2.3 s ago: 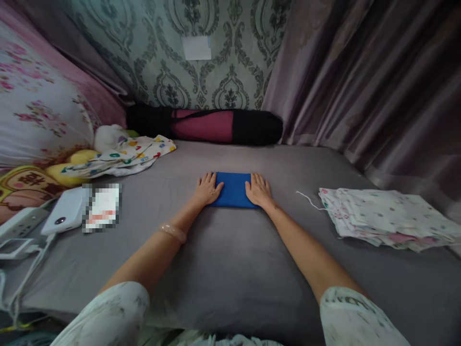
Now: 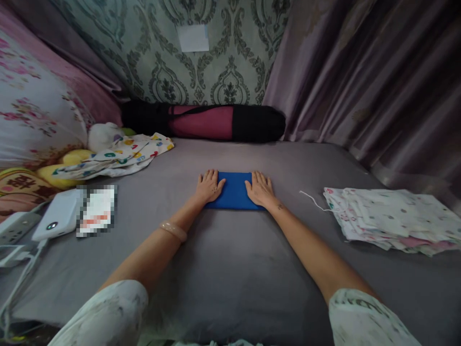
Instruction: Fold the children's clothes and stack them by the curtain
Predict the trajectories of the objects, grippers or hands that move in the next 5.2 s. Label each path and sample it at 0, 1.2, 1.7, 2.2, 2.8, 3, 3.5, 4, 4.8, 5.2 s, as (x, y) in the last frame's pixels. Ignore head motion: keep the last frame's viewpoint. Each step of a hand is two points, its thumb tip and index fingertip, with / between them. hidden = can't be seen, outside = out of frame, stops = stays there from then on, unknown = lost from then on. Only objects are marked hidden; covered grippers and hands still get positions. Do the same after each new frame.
folded blue garment: (235, 190) (235, 191) (236, 190) (239, 195) (235, 176) (233, 181) stops
left hand: (224, 180)/(217, 171) (216, 179)/(215, 178) (214, 173)/(215, 167) (205, 167)/(211, 163) (203, 176)/(213, 173) (202, 190)/(213, 187) (212, 183)/(218, 182) (231, 188)/(228, 176) (231, 178)/(230, 169) (231, 177)/(229, 168)

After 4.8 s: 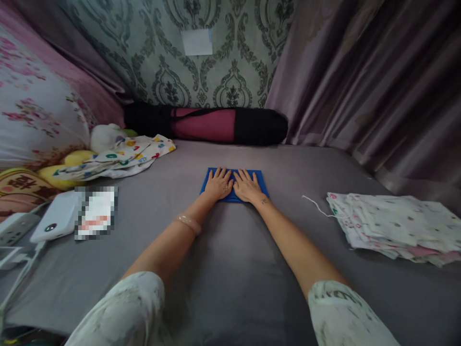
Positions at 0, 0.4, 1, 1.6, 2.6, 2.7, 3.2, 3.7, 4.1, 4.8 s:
left hand: (233, 181)/(232, 171) (232, 180)/(230, 171) (228, 179)/(227, 170) (227, 179)/(220, 169) (218, 178)/(213, 170) (218, 179)/(213, 171) (222, 190)/(215, 178) (218, 191)/(211, 175) (210, 189)/(207, 173) (201, 177)/(203, 171)

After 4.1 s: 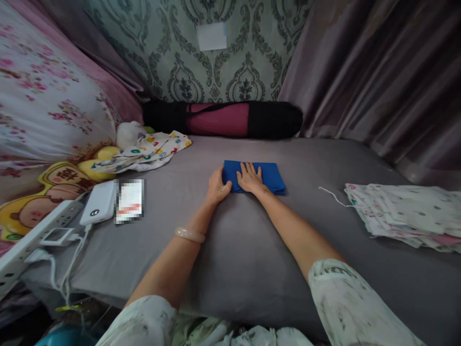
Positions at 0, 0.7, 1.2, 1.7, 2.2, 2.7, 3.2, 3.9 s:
left hand: (229, 181)/(225, 166) (220, 170)/(220, 164) (234, 177)/(233, 167) (239, 183)/(235, 172) (238, 183)/(235, 172) unknown
right hand: (238, 171)/(242, 163) (222, 172)/(223, 164) (239, 169)/(239, 160) (240, 172)/(241, 162) (261, 171)/(265, 163) (263, 174)/(266, 166) (260, 186)/(261, 175) (283, 173)/(281, 178)

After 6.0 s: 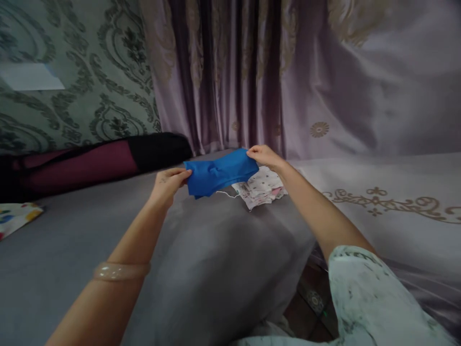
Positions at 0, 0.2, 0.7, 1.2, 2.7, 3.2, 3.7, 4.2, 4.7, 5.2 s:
folded blue garment: (220, 172) (239, 171) (261, 161) (265, 179) stops
right hand: (246, 154)/(246, 157) (263, 151)/(262, 155) (283, 149)/(282, 152) (285, 169)/(282, 168) (258, 167)/(256, 162) (254, 173)/(253, 168) (241, 179)/(238, 172) (240, 183)/(238, 178) (196, 200)/(190, 194) (150, 215)/(149, 208)

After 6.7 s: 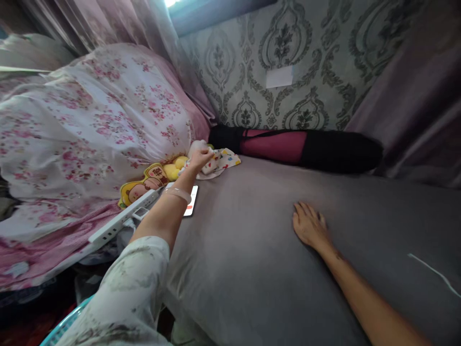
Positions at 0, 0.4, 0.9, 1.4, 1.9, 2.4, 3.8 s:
white child's shirt with colorful print: (232, 168) (239, 172) (254, 184) (259, 190) (268, 202) (269, 196) (296, 212)
right hand: (296, 214)/(295, 205) (296, 215)/(294, 205) (300, 189)/(295, 189) (311, 190)/(304, 197) (328, 197)/(308, 204) (305, 211)/(308, 214) (358, 205)/(347, 208)

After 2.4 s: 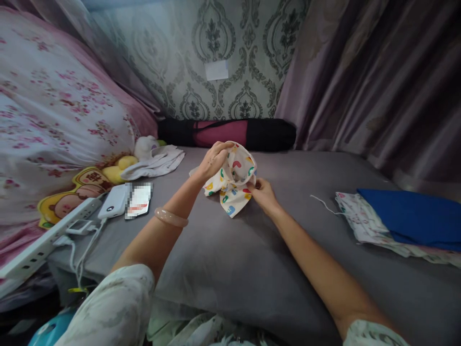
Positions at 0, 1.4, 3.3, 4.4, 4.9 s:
white child's shirt with colorful print: (231, 182) (250, 188) (263, 126) (254, 128) (242, 146)
left hand: (225, 152)/(236, 147) (224, 165)/(228, 171) unknown
right hand: (244, 180)/(248, 183) (272, 166)/(270, 171) (311, 66)/(308, 78) (331, 67)/(321, 68) outside

